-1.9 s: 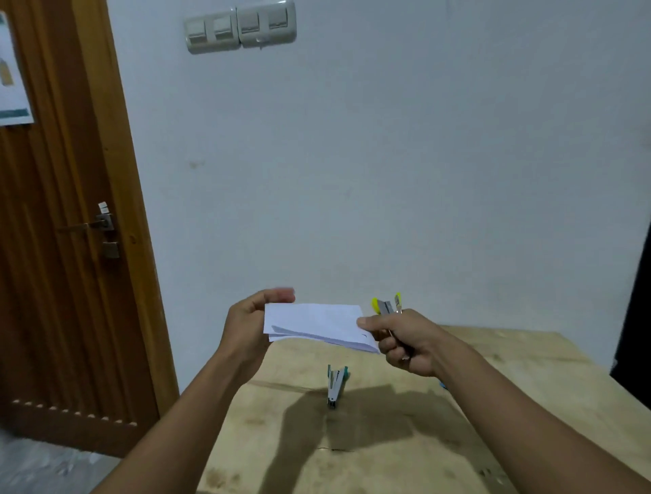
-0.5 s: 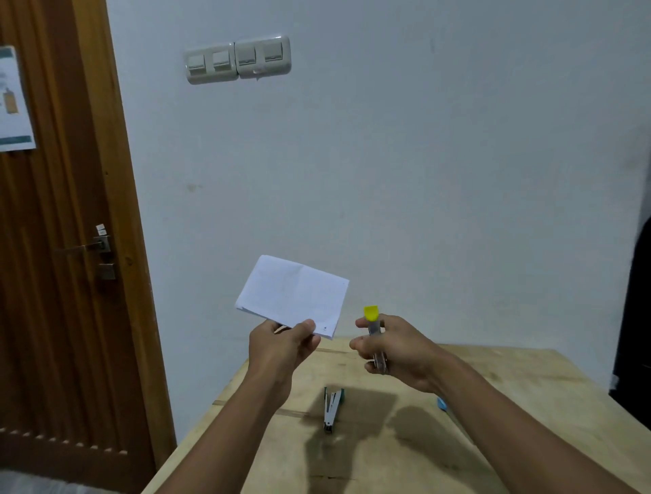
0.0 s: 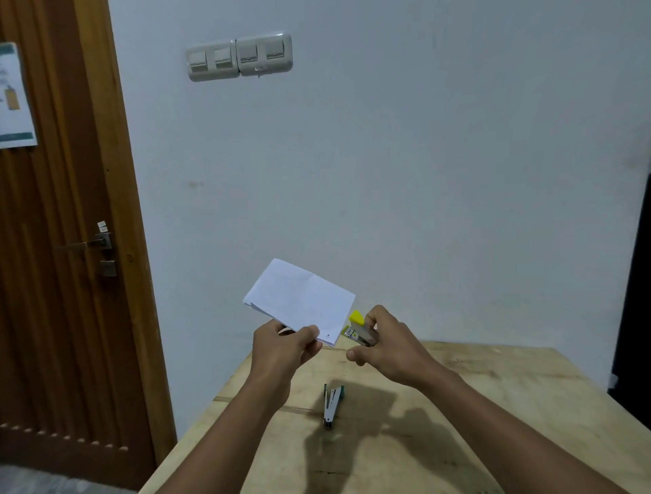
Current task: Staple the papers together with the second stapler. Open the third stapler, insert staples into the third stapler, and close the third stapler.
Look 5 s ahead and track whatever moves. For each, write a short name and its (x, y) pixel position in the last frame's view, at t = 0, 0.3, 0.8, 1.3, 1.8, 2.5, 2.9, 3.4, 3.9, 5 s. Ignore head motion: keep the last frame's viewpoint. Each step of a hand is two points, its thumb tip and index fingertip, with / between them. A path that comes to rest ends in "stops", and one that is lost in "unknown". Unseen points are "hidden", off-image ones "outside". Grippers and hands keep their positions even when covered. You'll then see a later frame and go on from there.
folded white papers: (300, 298) (306, 302) (316, 293) (316, 297) (290, 326) (254, 393) stops
yellow-tipped stapler: (361, 331) (353, 333) (365, 346) (363, 352) (366, 342) (280, 397) (275, 401) (273, 401) (364, 395) (372, 404)
left hand: (314, 330)/(310, 325) (319, 336)/(316, 329) (324, 331)/(321, 321) (321, 336)/(318, 323) (283, 367)/(286, 359) (228, 406)/(224, 391) (222, 404)/(223, 414) (220, 389)/(224, 379) (370, 419)/(369, 402) (385, 408)/(365, 389)
right hand: (349, 355)/(368, 334) (346, 350)/(356, 331) (339, 321)/(338, 338) (337, 327)/(336, 341) (332, 337)/(339, 345) (261, 419)/(278, 409) (265, 413)/(282, 408) (268, 412)/(274, 412) (360, 384)/(366, 392) (402, 390)/(401, 398)

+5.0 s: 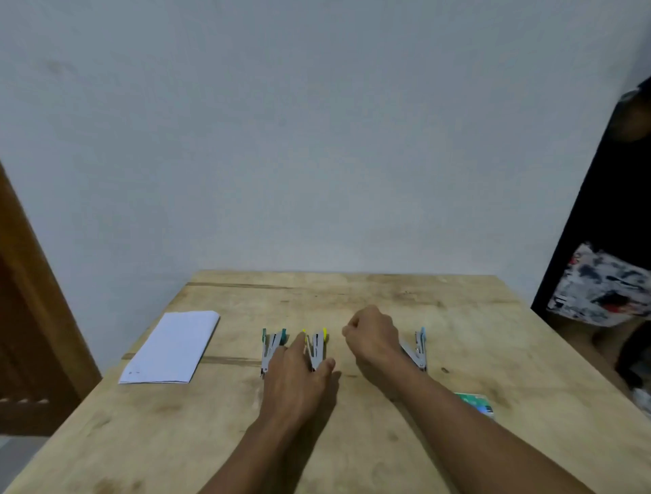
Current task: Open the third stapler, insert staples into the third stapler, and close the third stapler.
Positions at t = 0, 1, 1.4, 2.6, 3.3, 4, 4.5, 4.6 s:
blue-tipped stapler: (416, 351) (400, 339) (396, 345) (362, 346) (338, 350) (351, 354) (349, 353) (358, 333)
left hand: (331, 352)/(310, 333) (390, 319)/(397, 329) (378, 347)/(403, 363) (361, 319)/(372, 344) (337, 325)/(346, 345) (355, 325)/(361, 354) (349, 325)/(356, 356) (355, 324)/(365, 357)
right hand: (350, 329)/(349, 337) (433, 310)/(427, 302) (452, 304)/(439, 285) (383, 299)/(376, 309) (353, 332)/(343, 338) (399, 305)/(355, 290) (402, 307)/(369, 299) (407, 311)/(391, 309)

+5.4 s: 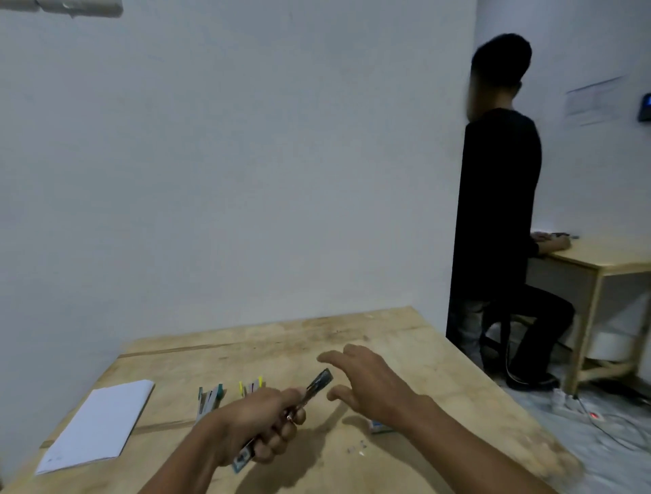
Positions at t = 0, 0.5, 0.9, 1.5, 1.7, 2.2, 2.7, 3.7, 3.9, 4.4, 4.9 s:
blue-tipped stapler: (297, 405) (314, 428) (318, 436) (318, 446) (319, 445) (298, 435) stops
small green-blue staple box: (380, 427) (380, 427) (380, 427) (380, 427) (380, 427) (380, 427) (395, 423) stops
left hand: (305, 388)/(295, 415) (297, 421)/(301, 415) (301, 427)/(304, 427) (297, 433)/(309, 430) (302, 434)/(311, 425) (361, 413)/(360, 386) (386, 419)/(383, 413) (377, 419)/(373, 416) (382, 411)/(370, 410) (354, 389)/(359, 400) (372, 418)/(355, 407)
right hand: (326, 385)/(317, 350) (336, 415)/(340, 416) (354, 430)/(346, 432) (361, 451)/(351, 448) (358, 452)/(352, 446) (412, 411)/(404, 409) (399, 412)/(404, 427) (407, 424)/(409, 436) (406, 421)/(408, 434) (405, 422)/(411, 435) (399, 419)/(404, 406)

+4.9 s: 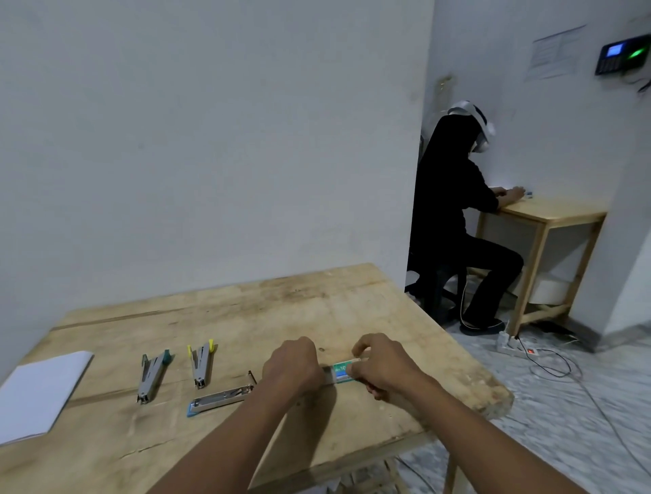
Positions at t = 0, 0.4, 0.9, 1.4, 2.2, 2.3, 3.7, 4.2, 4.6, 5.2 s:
blue-tipped stapler: (226, 398) (226, 398) (226, 398) (226, 398) (226, 398) (226, 398) (239, 393) stops
small green-blue staple box: (343, 372) (341, 372) (338, 374) (337, 375) (328, 379) stops
strip of metal staples: hidden hidden hidden hidden (278, 347) (274, 346) (271, 377) (270, 383) hidden hidden
left hand: (324, 370)/(308, 361) (319, 367)/(319, 373) (325, 373)/(310, 376) (320, 367)/(312, 377) (283, 333)/(276, 348) (274, 340)/(273, 348) (260, 383)/(256, 383) (259, 383)/(256, 388) stops
right hand: (350, 368)/(357, 356) (342, 380)/(346, 358) (342, 379)/(339, 362) (344, 380)/(340, 361) (324, 362)/(326, 339) (310, 352)/(313, 340) (278, 374)/(275, 375) (279, 380)/(273, 376) (293, 368)/(266, 381) (254, 370)/(256, 370)

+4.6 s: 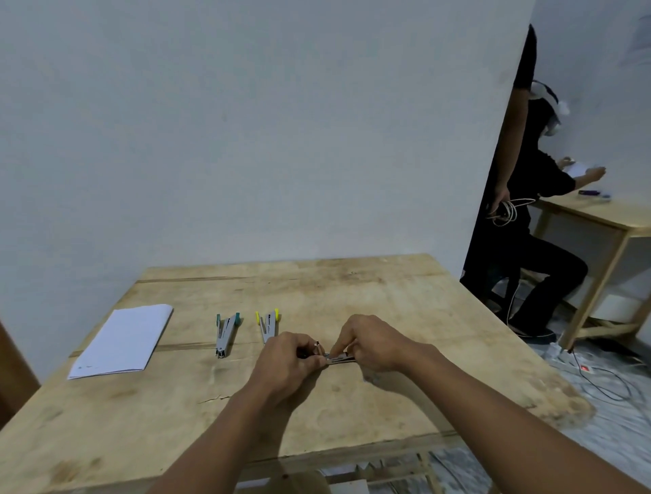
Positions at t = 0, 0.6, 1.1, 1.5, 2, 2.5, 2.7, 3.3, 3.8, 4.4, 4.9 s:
blue-tipped stapler: (331, 360) (332, 356) (332, 356) (330, 357) (338, 358) (335, 356) (330, 358) (329, 357) (336, 349) (353, 343) (348, 336)
left hand: (326, 357)/(321, 360) (325, 355)/(325, 359) (327, 355)/(327, 354) (325, 351)/(332, 350) (324, 349)/(334, 346) (313, 362)/(316, 359) (307, 363)/(310, 359) (307, 361)/(310, 358) (317, 338)/(314, 305) (331, 350)/(337, 348) (328, 348)/(332, 341)
right hand: (358, 346)/(331, 354) (324, 341)/(325, 343) (339, 340)/(340, 348) (348, 350)/(343, 358) (363, 351)/(335, 350) (359, 349)/(341, 347) (356, 349)/(342, 349) (356, 348)/(343, 347) (364, 350)/(349, 321) (362, 351)/(354, 314) (357, 342)/(350, 334)

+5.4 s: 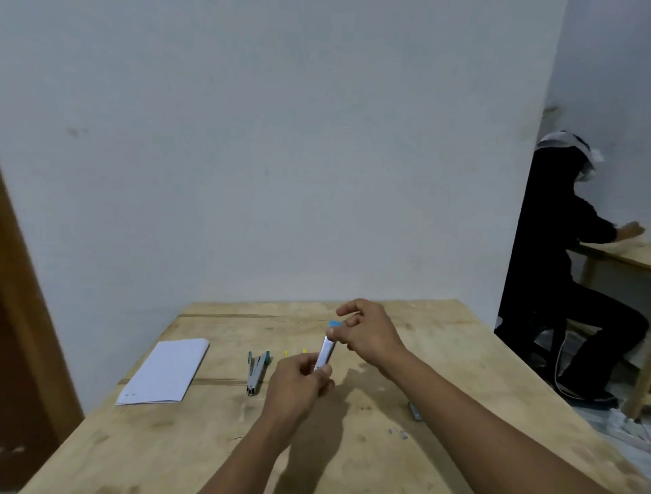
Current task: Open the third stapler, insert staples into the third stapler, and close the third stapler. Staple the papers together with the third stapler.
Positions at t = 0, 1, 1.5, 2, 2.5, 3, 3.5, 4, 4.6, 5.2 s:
folded white papers: (165, 371) (169, 364) (176, 372) (207, 322) (277, 316) (284, 301) (270, 295) (253, 293) (237, 285) (258, 300)
blue-tipped stapler: (327, 348) (223, 332) (215, 343) (264, 313) (332, 291) (357, 292) (334, 296) (316, 296) (299, 317) (303, 309)
left hand: (327, 366)/(334, 364) (136, 368)/(143, 368) (154, 369)/(138, 354) (180, 329)/(185, 323) (235, 307)/(256, 297) (282, 303)/(264, 282) (272, 301)/(273, 304) (257, 310)/(254, 305) (242, 300)/(238, 298) (260, 315)/(258, 311)
right hand: (327, 332)/(337, 317) (208, 350)/(218, 343) (197, 360)/(206, 356) (235, 321)/(236, 319) (320, 308)/(306, 296) (326, 290)/(322, 296) (304, 312)/(305, 305) (283, 305)/(288, 306) (280, 336)/(289, 321) (298, 328)/(297, 328)

